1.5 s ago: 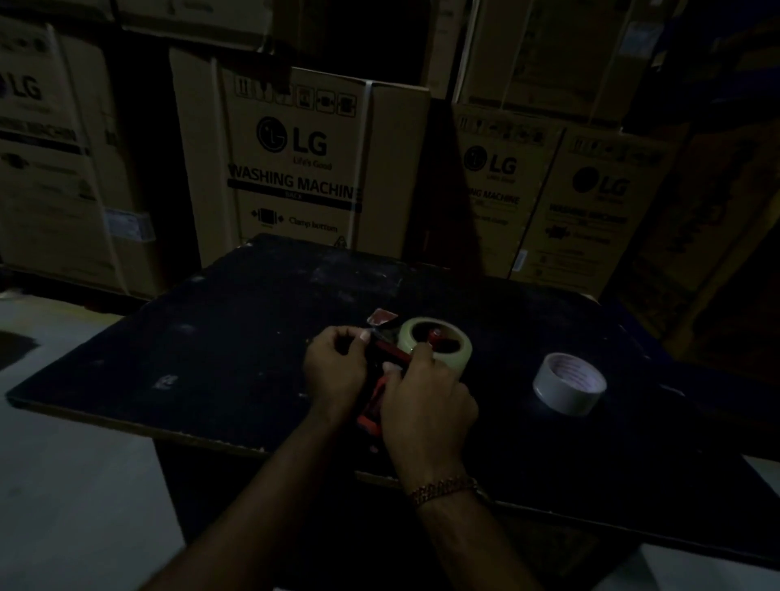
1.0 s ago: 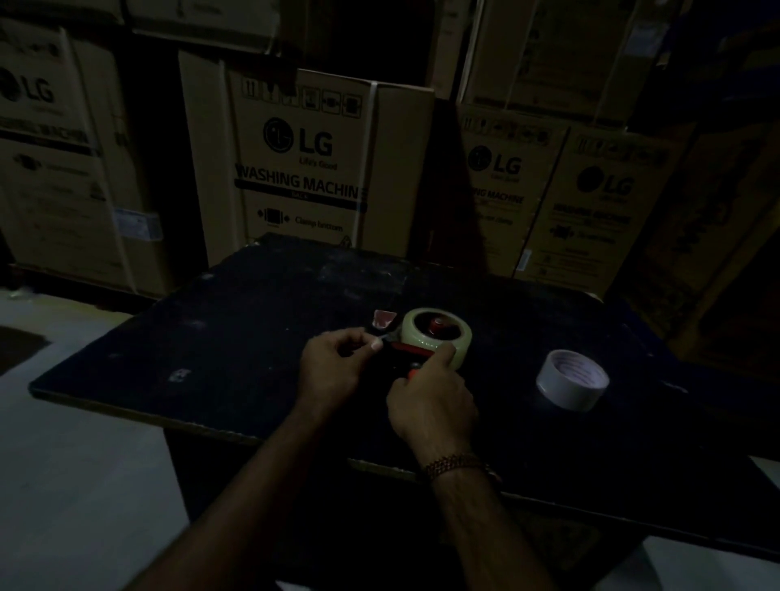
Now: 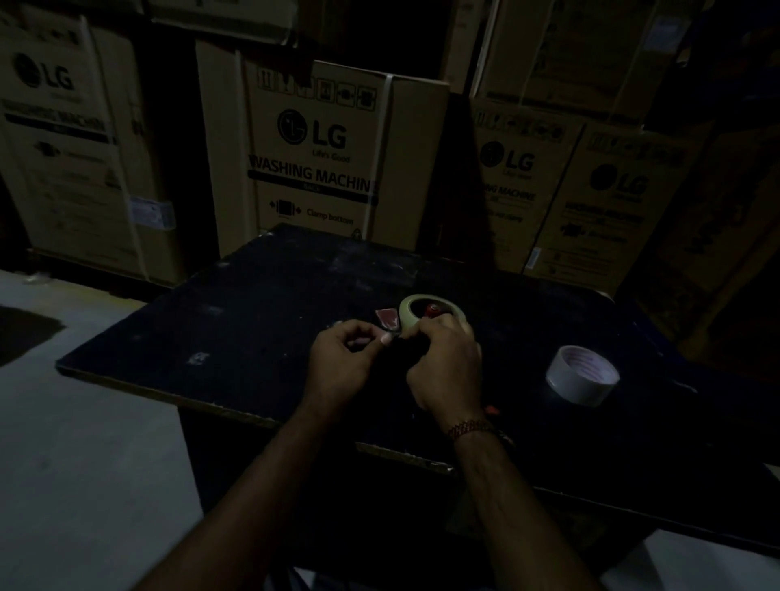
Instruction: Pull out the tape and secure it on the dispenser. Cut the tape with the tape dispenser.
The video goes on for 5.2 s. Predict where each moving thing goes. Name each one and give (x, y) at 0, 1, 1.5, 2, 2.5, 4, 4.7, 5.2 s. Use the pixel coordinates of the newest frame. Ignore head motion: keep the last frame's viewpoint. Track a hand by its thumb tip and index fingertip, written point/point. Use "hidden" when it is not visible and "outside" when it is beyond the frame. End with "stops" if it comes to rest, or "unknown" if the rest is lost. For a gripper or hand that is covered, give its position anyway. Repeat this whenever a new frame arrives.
red tape dispenser with clear tape roll: (423, 323) (426, 322) (420, 326) (420, 326) (427, 328) (483, 344) (486, 365) (508, 485)
strip of clear tape: hidden (381, 344) (362, 346) (345, 342) (342, 342) (386, 321) (408, 329) (426, 374)
left hand: (386, 337)/(386, 339) (372, 349)/(372, 353) (347, 349)/(346, 354) (311, 330)/(310, 337) (301, 332)/(301, 335) (366, 335)/(361, 338) (404, 329)/(423, 363) (448, 398)/(446, 420)
right hand: (424, 363)/(403, 337) (436, 369)/(399, 352) (441, 369)/(403, 353) (440, 369)/(406, 357) (446, 369)/(416, 351) (444, 355)/(443, 371) (500, 411)/(490, 426) (501, 553)/outside

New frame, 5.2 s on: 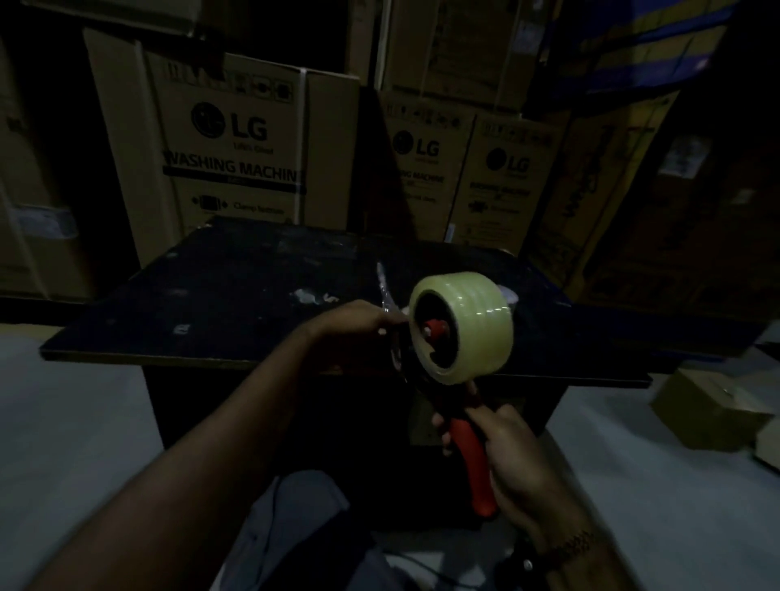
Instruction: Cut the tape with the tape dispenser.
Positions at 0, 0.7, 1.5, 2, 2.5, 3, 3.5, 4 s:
red tape dispenser with clear tape roll: (453, 353) (466, 406) (464, 389) (465, 387) (460, 390) (457, 394) (464, 451) (465, 422)
strip of clear tape: (388, 299) (414, 328) (420, 326) (418, 330) (418, 331) (420, 332) (421, 341) (413, 329)
left hand: (404, 317)/(405, 335) (429, 340)/(415, 348) (426, 317)/(418, 328) (426, 320)/(418, 328) (426, 319)/(417, 328) (427, 320)/(417, 328) (418, 311)/(410, 322) (419, 315)/(403, 321)
right hand: (454, 396)/(435, 429) (458, 437)/(435, 461) (462, 423)/(437, 469) (468, 426)/(451, 465) (468, 424)/(450, 469) (465, 421)/(439, 471) (472, 477)/(462, 534) (479, 452)/(445, 490)

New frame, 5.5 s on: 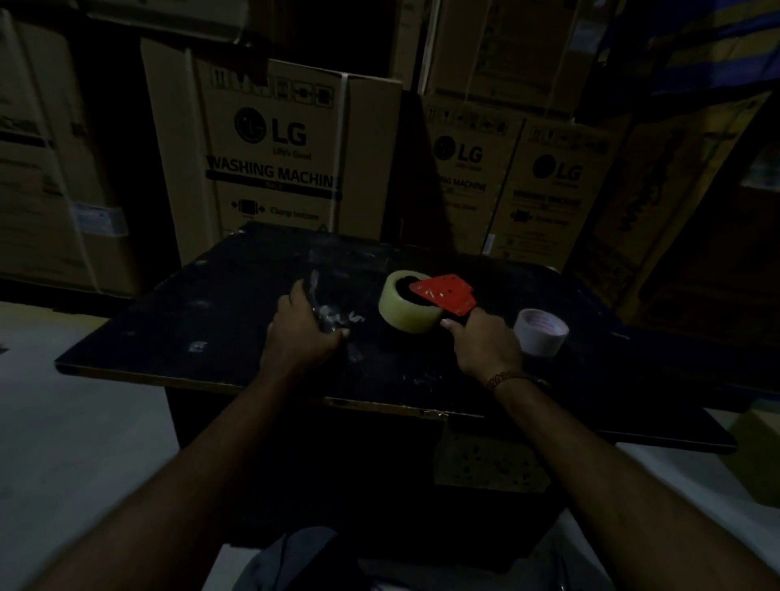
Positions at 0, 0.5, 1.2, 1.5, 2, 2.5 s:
red tape dispenser with clear tape roll: (429, 301) (420, 308) (422, 310) (419, 279) (442, 285) (446, 311)
left hand: (353, 331)/(306, 284) (339, 318)/(299, 275) stops
right hand: (443, 316)/(468, 327) (438, 322)/(462, 329) (440, 344)/(457, 337) (431, 312)/(450, 330) (450, 298)/(456, 329) (434, 332)/(459, 342)

